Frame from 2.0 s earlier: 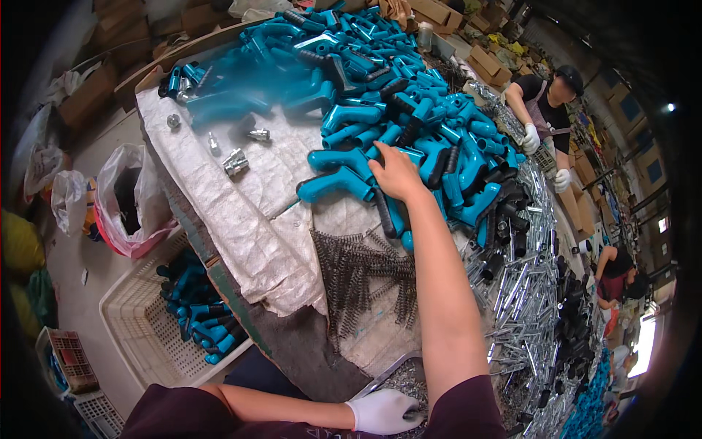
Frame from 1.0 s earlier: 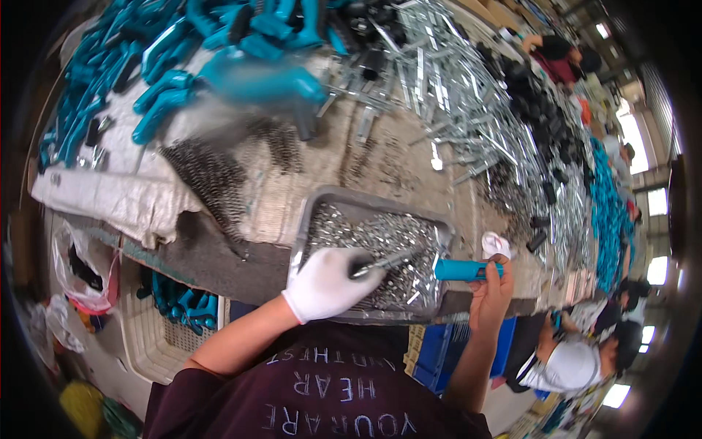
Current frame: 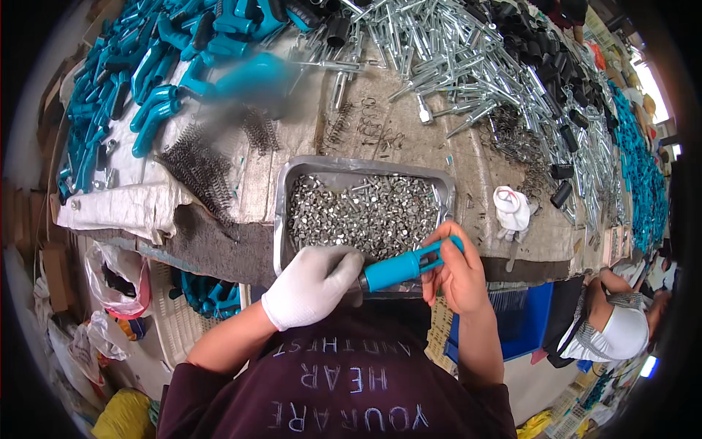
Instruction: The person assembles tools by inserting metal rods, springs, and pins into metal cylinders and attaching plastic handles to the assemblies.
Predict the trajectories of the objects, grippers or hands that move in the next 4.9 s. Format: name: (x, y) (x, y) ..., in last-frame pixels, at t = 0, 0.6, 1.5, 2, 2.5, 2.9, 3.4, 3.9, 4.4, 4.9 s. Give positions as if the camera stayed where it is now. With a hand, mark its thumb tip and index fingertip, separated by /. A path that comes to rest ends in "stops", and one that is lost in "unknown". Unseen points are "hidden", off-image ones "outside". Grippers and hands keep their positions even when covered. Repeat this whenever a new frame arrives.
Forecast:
teal slotted plastic tube: (409, 264) (343, 213) (353, 218) (391, 210) (449, 214) (406, 230) (408, 234) (442, 232) (427, 229) (437, 244)
metal cylinder: (358, 283) hidden hidden hidden (426, 288) (406, 306) (399, 310) (426, 303) (420, 313) (420, 330)
left hand: (360, 260)/(366, 269) (333, 244)/(336, 215) (351, 246)/(344, 210) (372, 242)/(371, 217) (380, 232)/(375, 226) (401, 241)/(403, 233) (406, 235)/(394, 227) (380, 231)/(378, 226) (404, 232)/(408, 223) (414, 245)/(406, 223)
right hand: (440, 241)/(429, 244) (394, 196)/(397, 183) (367, 226)/(376, 232) (410, 215)/(385, 198) (480, 212)/(441, 193) (428, 229)/(403, 209) (427, 238)/(402, 207) (461, 225)/(427, 205) (441, 224)/(397, 207) (446, 234)/(388, 217)

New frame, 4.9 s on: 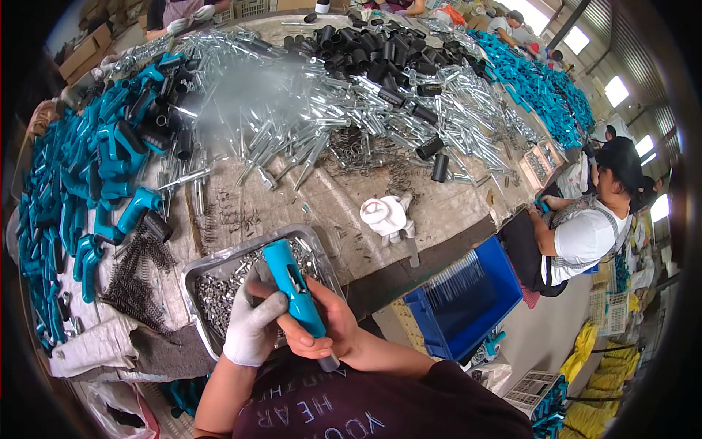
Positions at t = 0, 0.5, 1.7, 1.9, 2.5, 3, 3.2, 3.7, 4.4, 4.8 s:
teal slotted plastic tube: (293, 289) (381, 221) (272, 341) (291, 350) (313, 279) (306, 282) (305, 283) (301, 286) (289, 258) (253, 219)
metal cylinder: (327, 359) (358, 288) hidden hidden hidden hidden hidden hidden (311, 319) (283, 285)
black grip sleeve: hidden hidden (227, 333) (263, 334) (306, 266) (298, 269) (296, 270) (292, 273) (283, 240) (246, 198)
dark coil spring: hidden hidden hidden hidden hidden hidden hidden hidden (176, 218) (207, 222)
left hand: (282, 296)/(273, 282) (354, 306)/(356, 318) (248, 345)/(242, 324) (258, 311)/(246, 312) (213, 216)/(201, 216) (169, 202)/(165, 205) (166, 200)/(154, 211) (166, 200)/(154, 208) (173, 203)/(176, 207) (194, 220)/(200, 246)
right hand: (306, 275)/(252, 285) (400, 219)/(367, 215) (285, 350)/(276, 346) (274, 344)/(263, 345) (310, 275)/(297, 278) (299, 281)/(291, 284) (297, 282)/(291, 286) (294, 285)/(288, 288) (286, 248)/(266, 242) (253, 202)/(233, 208)

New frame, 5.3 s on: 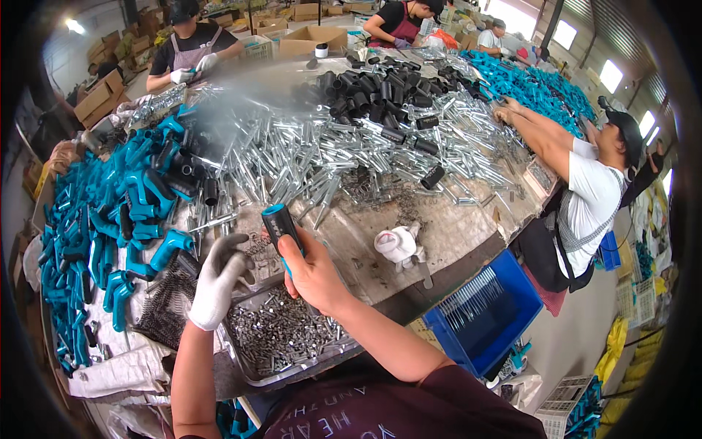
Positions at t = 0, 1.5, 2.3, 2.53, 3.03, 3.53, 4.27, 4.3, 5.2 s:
teal slotted plastic tube: (285, 241) (279, 255) (307, 277) (305, 288) (306, 308) (328, 326) (321, 358) (311, 361) (321, 312)
metal cylinder: (311, 305) hidden hidden hidden hidden (370, 351) (365, 378) (364, 376) hidden
black grip sleeve: (281, 227) (267, 251) (302, 275) (301, 286) (299, 302) (311, 311) (305, 341) (296, 350) (310, 292)
teal and black pistol handle: (171, 244) (171, 244) (192, 225) (221, 240) (247, 258) (236, 282) (238, 295) (233, 301) (287, 208)
dark coil spring: (252, 244) (242, 235) (274, 254) (276, 264) hidden hidden hidden hidden hidden
left hand: (236, 247)/(246, 247) (237, 230)/(233, 233) (193, 242)/(181, 219) (215, 257)/(204, 223) (264, 259)/(242, 242) (141, 242)/(207, 267) (232, 207)/(256, 209) (236, 206)/(260, 209) (301, 205)/(288, 178)
right hand: (279, 238)/(273, 235) (265, 264)/(268, 243) (297, 290)/(304, 275) (295, 300)/(305, 283) (294, 314)/(294, 302) (316, 307)/(295, 333) (314, 325)/(296, 330) (310, 335)/(293, 338) (301, 326)/(300, 304)

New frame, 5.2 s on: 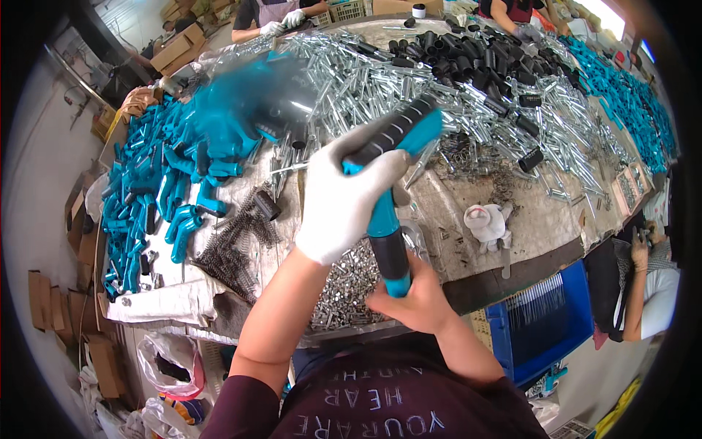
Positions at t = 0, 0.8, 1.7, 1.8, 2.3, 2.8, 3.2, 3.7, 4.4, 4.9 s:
teal slotted plastic tube: (396, 279) (495, 276) (477, 283) (477, 282) (479, 281) (489, 279) (486, 273) (487, 278) (484, 324) (430, 348)
metal cylinder: hidden (441, 255) (422, 284) (422, 284) (425, 288) (429, 287) (431, 275) (432, 279) (418, 342) (400, 337)
black grip sleeve: (389, 255) (522, 285) (506, 281) (506, 278) (506, 276) (521, 273) (515, 270) (517, 275) (524, 310) (452, 353)
teal and black pistol handle: (384, 159) (561, 288) (530, 263) (525, 264) (523, 260) (545, 259) (536, 263) (538, 273) (571, 294) (501, 371)
left hand: (404, 156)/(390, 127) (370, 180)/(377, 169) (379, 298)/(371, 277) (379, 301)/(372, 279) (382, 310)/(369, 292) (385, 309)/(377, 291) (386, 272)/(389, 251) (388, 291)/(386, 266) (408, 368)/(415, 347) (401, 344)/(411, 335)
right hand: (371, 289)/(376, 265) (467, 263)/(442, 243) (423, 292)/(420, 270) (427, 292)/(421, 269) (430, 297)/(423, 273) (425, 302)/(424, 274) (440, 275)/(431, 261) (440, 279)/(433, 264) (417, 338)/(424, 328) (512, 340)/(471, 341)

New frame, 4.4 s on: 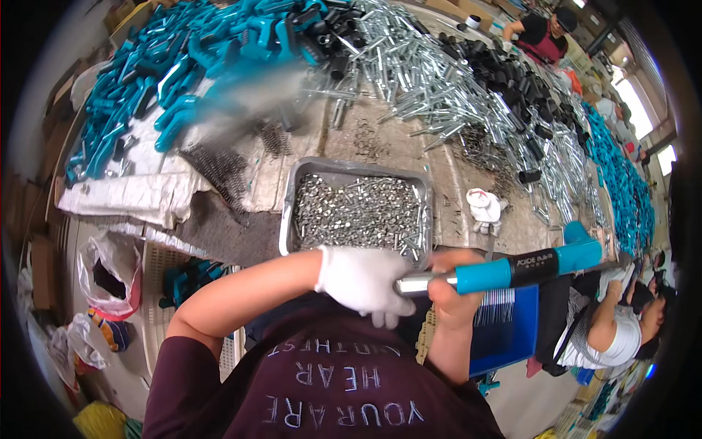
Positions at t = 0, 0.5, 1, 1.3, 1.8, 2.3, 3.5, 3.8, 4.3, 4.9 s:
teal slotted plastic tube: (496, 273) (396, 314) hidden hidden hidden hidden hidden (178, 308) hidden hidden
metal cylinder: (424, 283) (369, 296) hidden hidden hidden hidden hidden (193, 299) hidden hidden
black grip sleeve: (533, 266) (417, 324) hidden hidden hidden hidden hidden (167, 315) hidden hidden
teal and black pistol handle: (579, 250) (465, 352) hidden hidden hidden hidden (300, 317) (139, 322) (190, 312) hidden
left hand: (410, 309)/(412, 293) (368, 302)/(379, 297) unknown
right hand: (432, 275)/(435, 269) (491, 316)/(450, 309) (369, 289)/(375, 277) (353, 286)/(356, 272) (371, 269)/(372, 257) (418, 335)/(419, 325) (343, 278)/(342, 277) (366, 252)/(352, 254) (360, 270)/(351, 272) (409, 316)/(397, 298)

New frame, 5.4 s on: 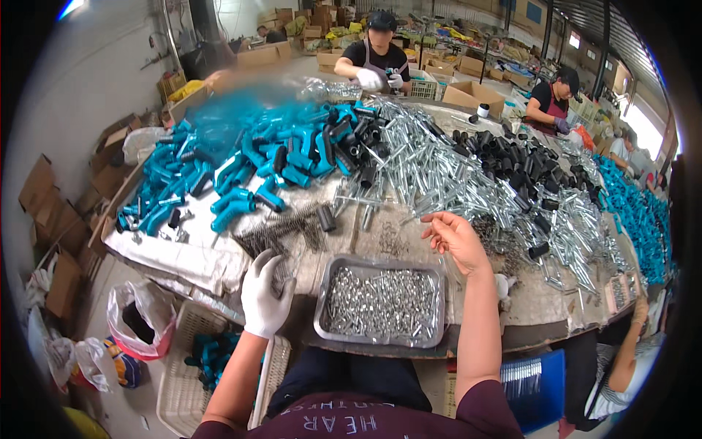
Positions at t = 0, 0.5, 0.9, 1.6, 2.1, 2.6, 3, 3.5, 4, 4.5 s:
thin stepped metal rod: (360, 200) (373, 203) (448, 219) (463, 231) (442, 229) (422, 237) (406, 244) hidden hidden hidden
metal cylinder: hidden hidden hidden (455, 183) (405, 237) (400, 245) (377, 223) (364, 218) (369, 213) (389, 252)
small wire spring clip: hidden hidden hidden hidden hidden hidden hidden (412, 251) (435, 227) (410, 251)
left hand: (291, 280)/(279, 258) (360, 205)/(363, 203) (435, 218)/(452, 215) (462, 181)/(446, 179) (403, 245)/(401, 236) (393, 255)/(395, 245) (385, 230)/(374, 193) (366, 220)/(362, 221) (364, 222)/(363, 228) (391, 263)/(389, 238)
right hand: (435, 220)/(424, 220) (447, 220)/(433, 222) (454, 220)/(445, 229) (473, 229)/(460, 226) (452, 220)/(438, 222) (423, 232)/(402, 219) (409, 245)/(410, 258) (409, 256)/(414, 246) (440, 226)/(443, 220) (408, 252)/(407, 245)

